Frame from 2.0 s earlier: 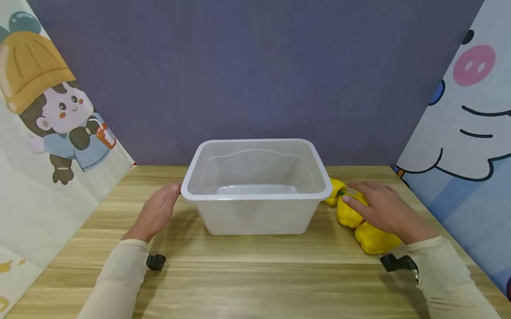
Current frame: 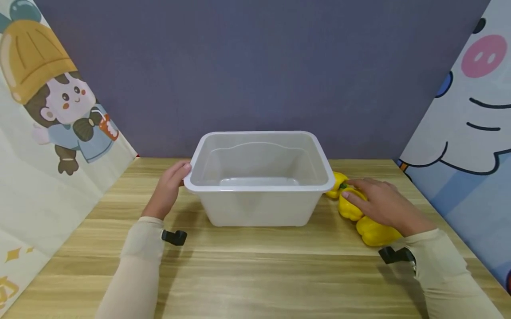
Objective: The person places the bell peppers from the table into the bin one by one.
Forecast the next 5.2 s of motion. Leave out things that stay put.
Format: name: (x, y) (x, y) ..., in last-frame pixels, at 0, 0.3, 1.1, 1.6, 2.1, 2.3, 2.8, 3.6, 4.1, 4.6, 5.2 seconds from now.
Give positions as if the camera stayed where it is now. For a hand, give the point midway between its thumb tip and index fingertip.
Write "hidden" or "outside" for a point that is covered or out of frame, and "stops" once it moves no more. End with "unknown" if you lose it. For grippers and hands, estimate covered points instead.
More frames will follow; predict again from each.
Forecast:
right hand: (350, 190) (350, 189) (350, 190) (353, 189) (358, 188) (361, 189) (367, 192) (375, 205) (380, 215) (379, 217) unknown

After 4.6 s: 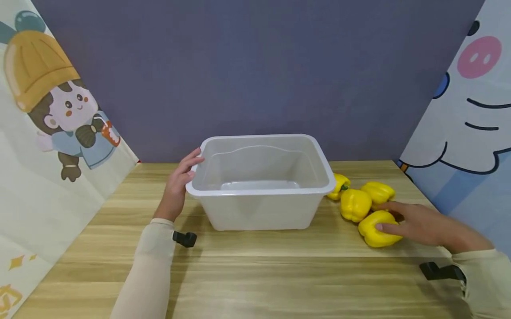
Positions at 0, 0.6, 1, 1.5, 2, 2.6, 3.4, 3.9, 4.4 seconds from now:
yellow bell pepper: (380, 229) (380, 229) (380, 229) (380, 229) (380, 229) (379, 230) (376, 229) (373, 225) (370, 221)

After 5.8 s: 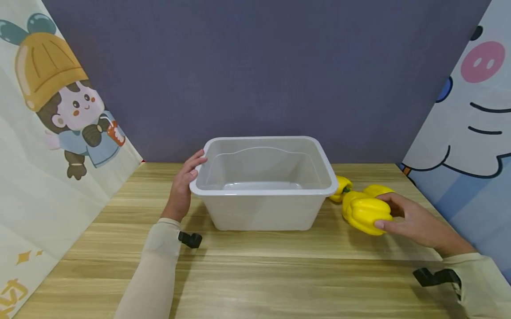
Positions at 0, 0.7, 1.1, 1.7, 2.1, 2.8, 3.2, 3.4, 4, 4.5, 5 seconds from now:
yellow bell pepper: (370, 215) (367, 210) (362, 207) (361, 203) (360, 202) (361, 198) (362, 194) (361, 194) (360, 191) (361, 189) (363, 184)
right hand: (380, 212) (376, 208) (371, 204) (370, 199) (369, 198) (369, 194) (370, 190) (370, 189) (370, 187) (371, 184) (376, 180)

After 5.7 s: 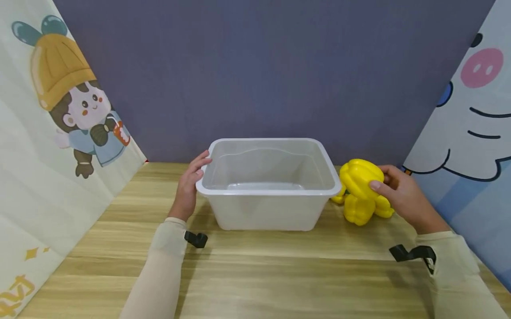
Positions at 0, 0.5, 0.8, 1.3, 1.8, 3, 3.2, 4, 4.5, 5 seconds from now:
yellow bell pepper: (363, 179) (360, 173) (357, 170) (355, 167) (350, 162) (343, 151) (339, 149) (332, 139) (329, 138) (323, 136)
right hand: (375, 177) (373, 173) (371, 169) (368, 165) (365, 159) (356, 148) (353, 146) (342, 135) (338, 134) (332, 130)

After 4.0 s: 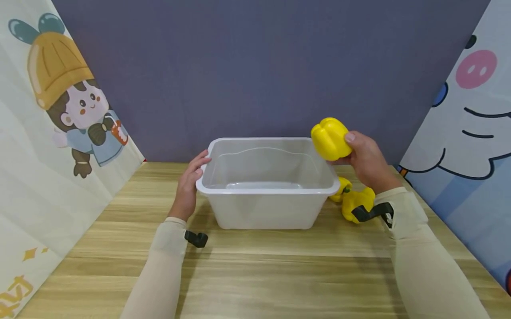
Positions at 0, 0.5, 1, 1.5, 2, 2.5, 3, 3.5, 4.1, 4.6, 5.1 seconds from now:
yellow bell pepper: (331, 139) (328, 138) (322, 135) (319, 133) (315, 133) (310, 133) (305, 133) (299, 132) (294, 133) (286, 135) (280, 135)
right hand: (341, 135) (337, 133) (332, 130) (329, 127) (324, 127) (320, 129) (314, 129) (308, 127) (303, 128) (295, 130) (289, 131)

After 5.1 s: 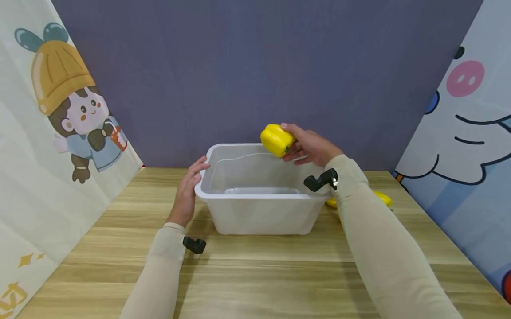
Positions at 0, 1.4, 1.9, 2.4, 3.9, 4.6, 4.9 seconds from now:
yellow bell pepper: (277, 140) (259, 147) (258, 148) (256, 152) (255, 158) (256, 161) (251, 190)
right hand: (286, 136) (267, 143) (265, 145) (262, 148) (262, 154) stops

